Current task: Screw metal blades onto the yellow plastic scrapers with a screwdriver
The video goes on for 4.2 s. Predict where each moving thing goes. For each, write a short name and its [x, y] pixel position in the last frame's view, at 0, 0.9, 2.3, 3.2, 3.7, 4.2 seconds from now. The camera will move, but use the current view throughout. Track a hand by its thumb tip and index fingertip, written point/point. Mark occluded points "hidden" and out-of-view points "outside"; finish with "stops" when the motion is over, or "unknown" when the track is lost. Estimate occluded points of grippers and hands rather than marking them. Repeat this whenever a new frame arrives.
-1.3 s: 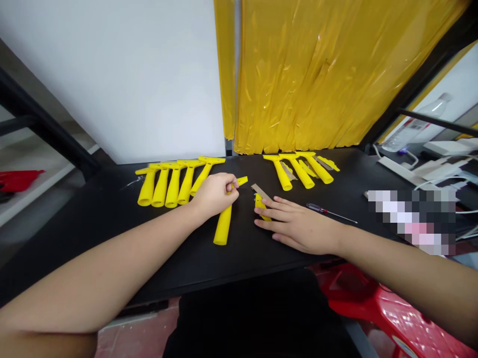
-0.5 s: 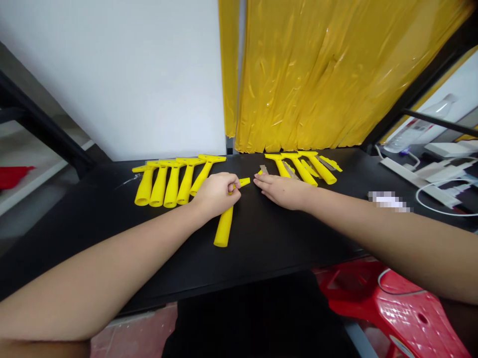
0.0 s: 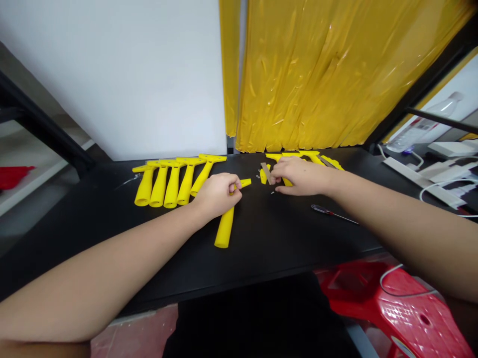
yellow plastic scraper: [226, 219] [226, 218] [254, 181] [263, 174] stops
left hand: [234, 193]/[237, 193] [234, 193]/[236, 193] [262, 171]/[261, 166] unknown
right hand: [277, 188]/[275, 188] [259, 176]/[260, 179] [298, 163]/[298, 163] [298, 161]/[298, 162] [295, 162]/[295, 163] [298, 160]/[299, 159]

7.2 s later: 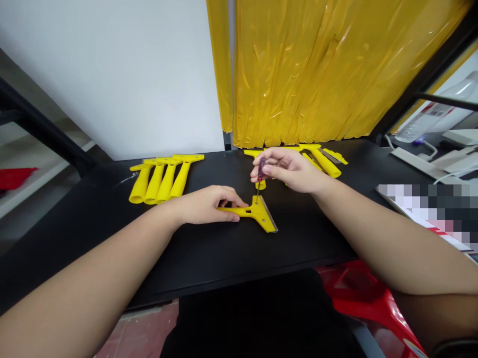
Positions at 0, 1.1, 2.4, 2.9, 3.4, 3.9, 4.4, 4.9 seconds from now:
small screwdriver: [259, 177] [266, 178] [266, 176] [264, 176] [269, 176] stops
right hand: [262, 170]/[259, 165] [263, 145]/[265, 169] [267, 142]/[261, 166] [265, 145]/[260, 164] [271, 140]/[264, 161] [267, 146]/[262, 160] [266, 144]/[263, 162] [271, 137]/[264, 159]

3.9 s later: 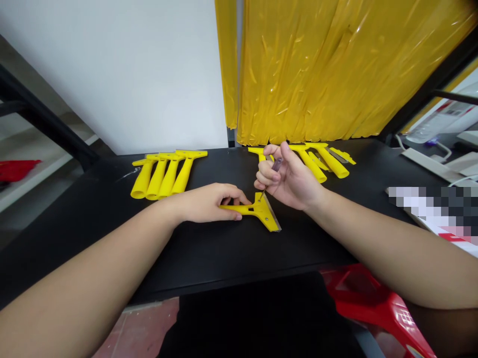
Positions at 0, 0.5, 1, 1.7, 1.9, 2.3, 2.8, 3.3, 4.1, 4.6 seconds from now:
yellow plastic scraper: [244, 209] [243, 208] [242, 208] [236, 201] stops
small screwdriver: [272, 174] [271, 172] [273, 171] [268, 179] [268, 180] [265, 186] stops
metal blade: [273, 212] [272, 210] [271, 211] [266, 210] [266, 210] [266, 208] [265, 205] [266, 211] stops
left hand: [243, 218]/[250, 208] [242, 217]/[248, 207] [240, 217]/[247, 207] [235, 210]/[240, 201] stops
right hand: [274, 141]/[268, 157] [274, 140]/[269, 158] [279, 132]/[270, 156] [272, 152]/[272, 170] [271, 155]/[272, 171] [267, 162]/[275, 169] [263, 176]/[275, 173] [266, 182]/[260, 191] [267, 168]/[266, 178] [267, 160]/[268, 179]

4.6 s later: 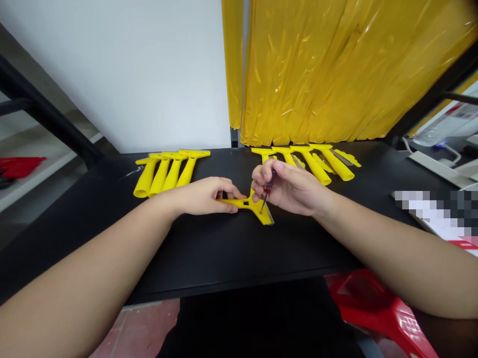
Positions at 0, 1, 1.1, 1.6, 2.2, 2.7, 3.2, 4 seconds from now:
yellow plastic scraper: [239, 203] [239, 204] [239, 204] [239, 203] [238, 203] [226, 197] [216, 196] [210, 186]
small screwdriver: [267, 189] [275, 185] [276, 186] [276, 184] [280, 178] [304, 151] [277, 176] [277, 198]
left hand: [238, 212]/[245, 203] [237, 213]/[244, 203] [237, 213]/[244, 204] [237, 213]/[244, 204] [239, 211]/[243, 202] [234, 200]/[239, 195] [232, 191]/[237, 188] [224, 177]/[227, 170]
right hand: [273, 161]/[272, 180] [271, 155]/[269, 183] [276, 154]/[262, 178] [272, 157]/[260, 178] [301, 128]/[276, 168] [335, 122]/[311, 140] [265, 186]/[263, 181] [276, 207]/[259, 205]

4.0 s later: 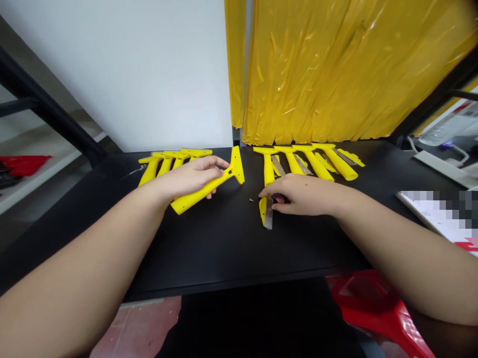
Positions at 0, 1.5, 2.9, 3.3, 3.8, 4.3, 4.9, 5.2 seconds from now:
yellow plastic scraper: [212, 185] [208, 192] [218, 169] stops
small screwdriver: [279, 198] [302, 188] [279, 150] [288, 154] [288, 159] stops
metal blade: [269, 212] [284, 215] hidden hidden hidden hidden hidden hidden
yellow plastic clamp plate: [263, 209] [282, 207] [257, 165] stops
small screws and nuts: [251, 200] [251, 200] [251, 200] [265, 199] [264, 193] [258, 187] [256, 177] [256, 177]
left hand: [226, 176]/[229, 169] [217, 178]/[219, 170] [249, 202]/[254, 192] [260, 205]/[267, 202] [256, 191]/[260, 196] [251, 192]/[254, 190] [252, 180]/[252, 180] [265, 199]/[262, 196]
right hand: [278, 206]/[260, 204] [301, 208]/[299, 206] [270, 159]/[271, 158] [284, 163]/[284, 163] [282, 167]/[283, 167] stops

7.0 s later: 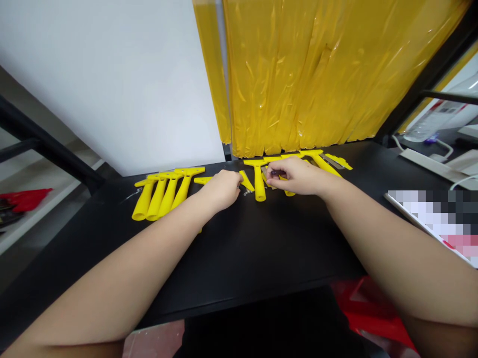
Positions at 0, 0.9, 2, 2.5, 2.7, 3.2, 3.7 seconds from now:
yellow plastic scraper: [203, 183] [211, 203] [235, 185] stops
small screwdriver: [275, 174] [279, 170] [266, 190] [266, 190] [267, 190] [268, 188] [268, 171]
left hand: [236, 189]/[241, 189] [219, 196]/[217, 192] [230, 177]/[236, 176] [234, 180]/[237, 179] [235, 179]/[238, 179] [237, 178]/[239, 179] [196, 182]/[190, 178]
right hand: [269, 183]/[271, 183] [273, 178]/[277, 178] [261, 199]/[259, 194] [260, 199]/[258, 194] [260, 200]/[259, 194] [262, 199]/[259, 191] [265, 172]/[263, 177]

